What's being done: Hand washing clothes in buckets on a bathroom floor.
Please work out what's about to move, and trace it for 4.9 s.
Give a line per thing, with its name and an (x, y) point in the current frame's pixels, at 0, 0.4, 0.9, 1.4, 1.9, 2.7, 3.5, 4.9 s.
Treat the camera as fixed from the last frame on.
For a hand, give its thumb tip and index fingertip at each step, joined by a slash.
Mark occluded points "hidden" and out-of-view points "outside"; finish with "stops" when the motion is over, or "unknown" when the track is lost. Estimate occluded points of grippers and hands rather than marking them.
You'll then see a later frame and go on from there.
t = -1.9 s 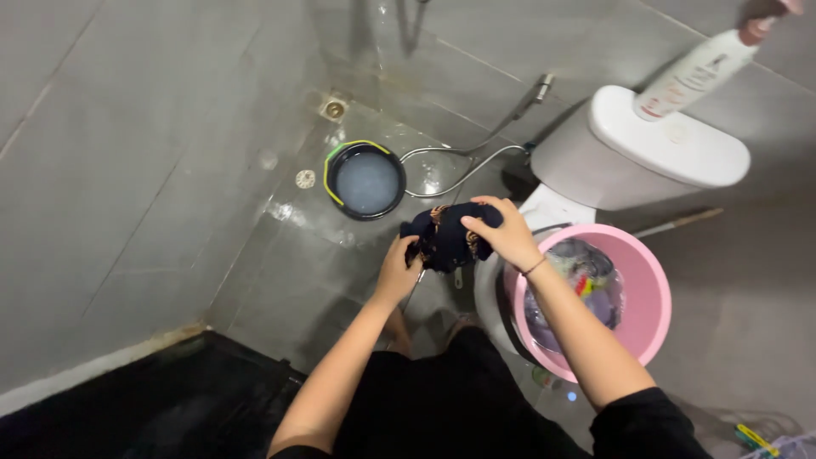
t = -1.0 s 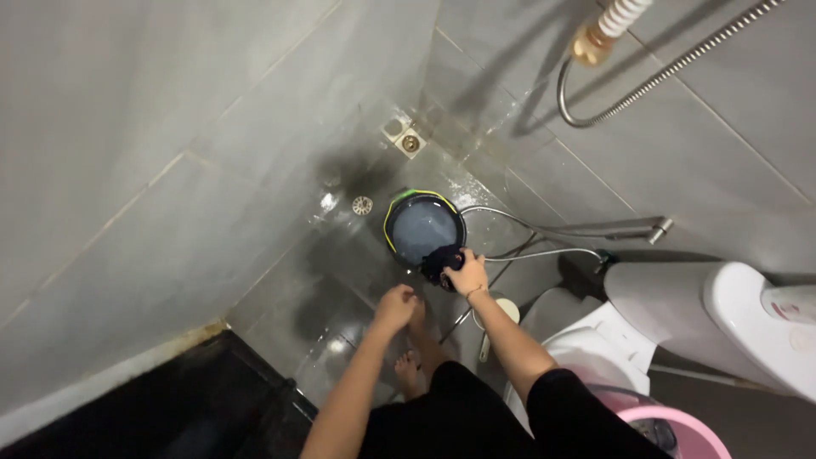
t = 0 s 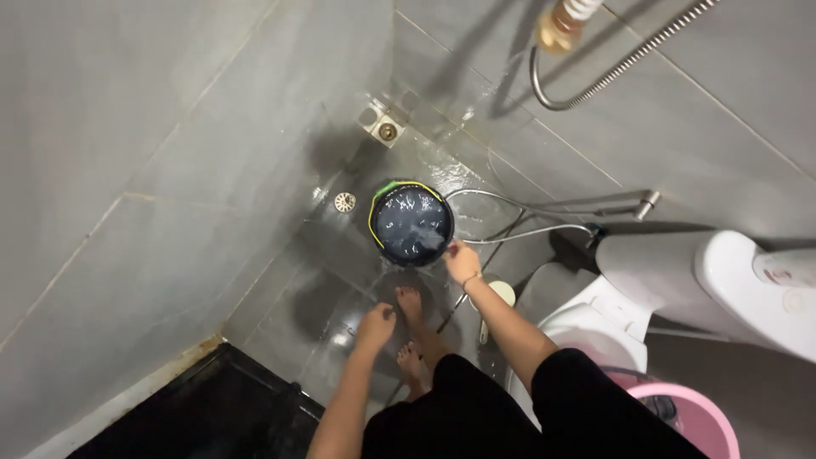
black, green and red patterned garment: (636, 426) (636, 426) (636, 426) (636, 426) (641, 428) outside outside outside
left hand: (395, 310)/(390, 304) (388, 326)/(384, 318) (478, 347)/(478, 336) (592, 414)/(596, 406) (542, 439)/(536, 431) (638, 440)/(638, 421) (686, 402)/(673, 407) (605, 369)/(608, 375)
right hand: (447, 251)/(449, 245) (484, 306)/(485, 302) (644, 372)/(642, 369) (590, 443)/(622, 423) (616, 408)/(616, 398) outside outside/(720, 458) outside

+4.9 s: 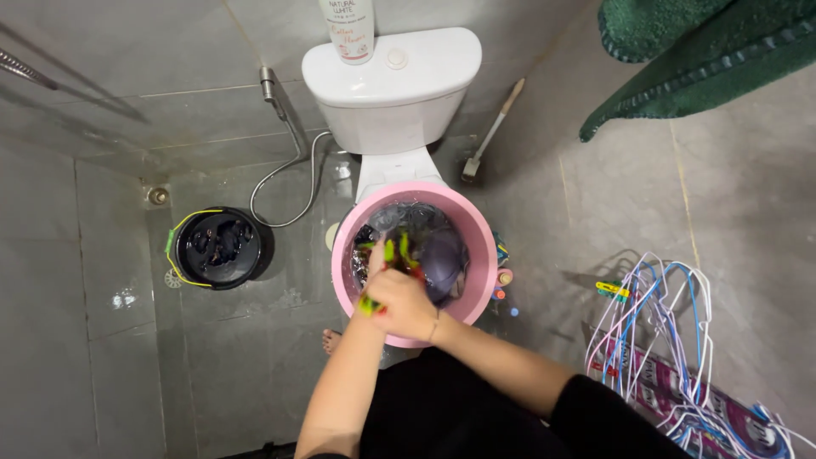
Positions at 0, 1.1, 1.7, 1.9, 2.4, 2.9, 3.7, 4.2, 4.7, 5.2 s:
black, green and red patterned garment: (393, 261) (402, 261) (391, 239) (414, 249) (405, 251) (392, 244) (414, 272) (473, 242) (434, 253) (441, 254)
left hand: (382, 230)/(395, 231) (383, 236)/(399, 239) (419, 237)/(419, 236) (390, 221)/(389, 221) (387, 224)/(401, 227) (380, 248)/(356, 236) (414, 287)/(385, 242) (455, 274)/(442, 221) (449, 269)/(434, 233) (382, 294)/(373, 255)
right hand: (372, 297)/(376, 286) (375, 314)/(381, 298) (416, 255)/(410, 211) (413, 247)/(421, 237) (383, 273)/(391, 266) (410, 275)/(406, 257) (411, 273)/(413, 257) (493, 255)/(490, 209) (447, 269)/(412, 214) (426, 281)/(395, 255)

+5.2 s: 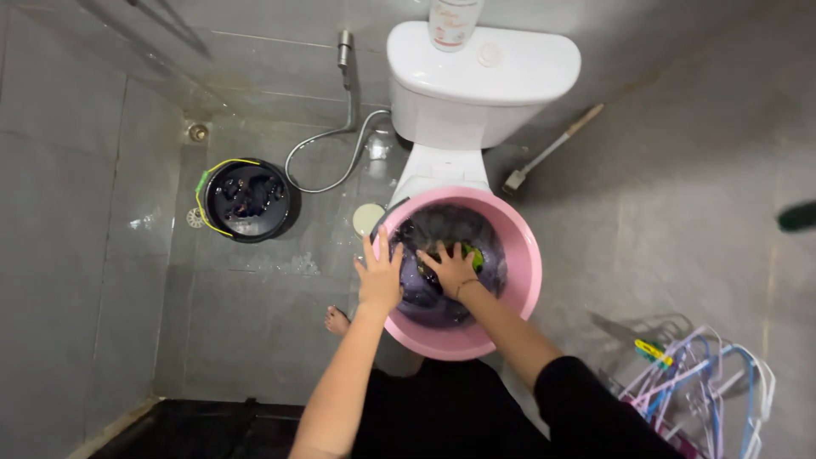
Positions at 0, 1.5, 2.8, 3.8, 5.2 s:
black, green and red patterned garment: (462, 259) (442, 239) (438, 240) (435, 235) (443, 243)
right hand: (441, 282)/(416, 249) (436, 261)/(437, 252) (446, 244)/(438, 225) (432, 253)/(431, 229) (440, 251)/(443, 226)

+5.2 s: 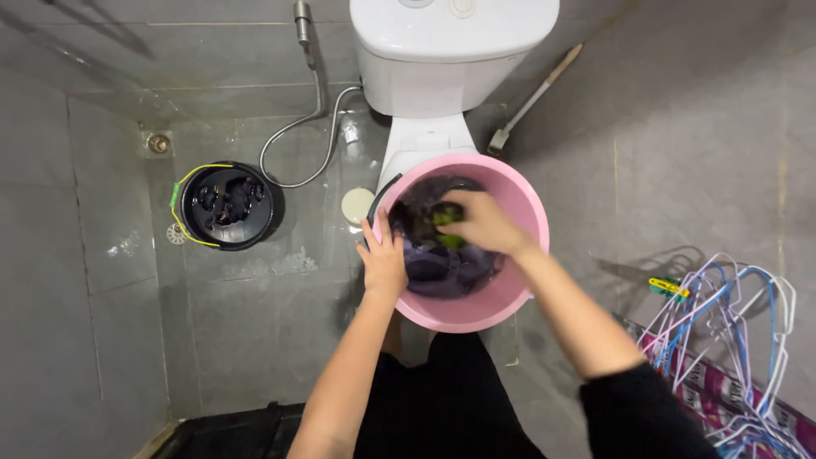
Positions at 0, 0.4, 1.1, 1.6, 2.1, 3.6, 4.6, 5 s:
black, green and red patterned garment: (445, 223) (615, 243) (440, 228) (572, 234) (439, 217) (455, 194) (479, 241) (462, 234)
left hand: (397, 263)/(395, 228) (400, 267)/(395, 230) (398, 267)/(393, 232) (396, 264)/(392, 233) (403, 264)/(396, 227) (393, 183)/(393, 184) (439, 221)/(470, 217) (424, 214)/(428, 208)
right hand: (443, 232)/(441, 205) (617, 281)/(632, 209) (444, 231)/(441, 212) (598, 264)/(595, 199) (433, 231)/(430, 224) (499, 201)/(499, 177) (515, 208)/(482, 188) (506, 213)/(473, 201)

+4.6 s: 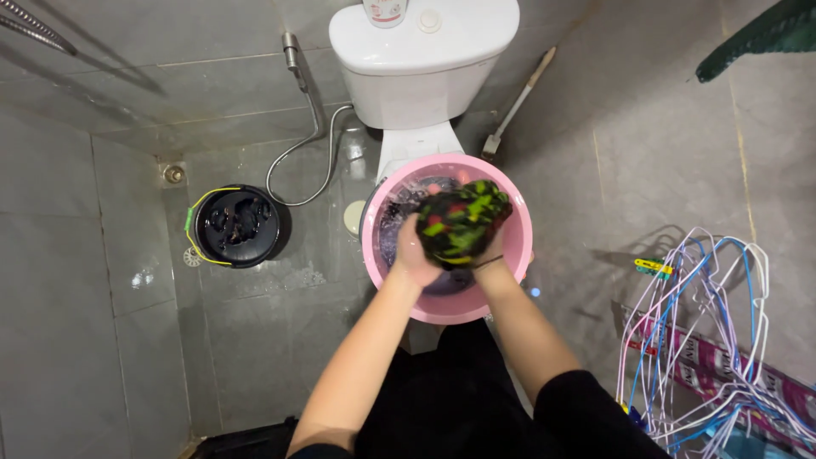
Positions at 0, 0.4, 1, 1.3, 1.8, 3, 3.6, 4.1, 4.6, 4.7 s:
black, green and red patterned garment: (459, 223) (443, 219) (462, 207) (459, 204) (431, 232) (256, 228) stops
small black garment: hidden hidden hidden hidden hidden hidden (433, 229) (446, 223) (477, 202) (457, 198)
left hand: (422, 210)/(449, 203) (406, 204)/(411, 199) (490, 277)/(483, 264) (496, 278)/(498, 267) (462, 290)/(461, 282) (303, 245)/(298, 241) (415, 285)/(412, 282) stops
right hand: (491, 191)/(459, 176) (484, 197)/(452, 189) (465, 172)/(438, 192) (451, 187)/(437, 198) (433, 218)/(423, 223) (465, 241)/(468, 228) (434, 261)/(430, 231) (463, 231)/(475, 229) (518, 238)/(520, 224) (479, 225)/(484, 212)

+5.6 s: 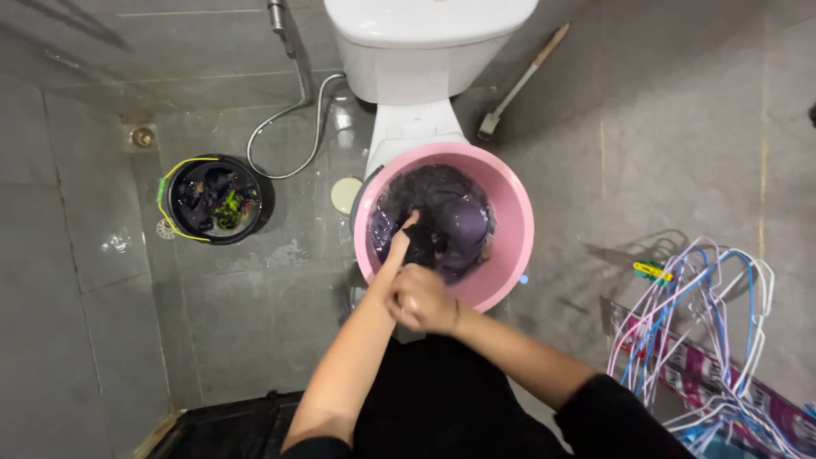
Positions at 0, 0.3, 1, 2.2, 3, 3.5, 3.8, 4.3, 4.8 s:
small black garment: (422, 245) (414, 228) (429, 242) (410, 231) (408, 215) (413, 238) (423, 225) (427, 224) (413, 245)
left hand: (412, 211)/(428, 220) (402, 213)/(412, 214) (410, 216)/(425, 221) (398, 219)/(413, 228) (390, 206)/(393, 215) (405, 207)/(428, 222) (409, 209)/(421, 213) (399, 209)/(406, 214) (416, 204)/(427, 209)
right hand: (393, 296)/(404, 293) (418, 220)/(421, 202) (397, 284)/(414, 279) (411, 244)/(420, 238) (421, 243)/(417, 235) (402, 280)/(414, 271) (420, 197)/(429, 194) (437, 250)/(431, 242) (395, 288)/(413, 282)

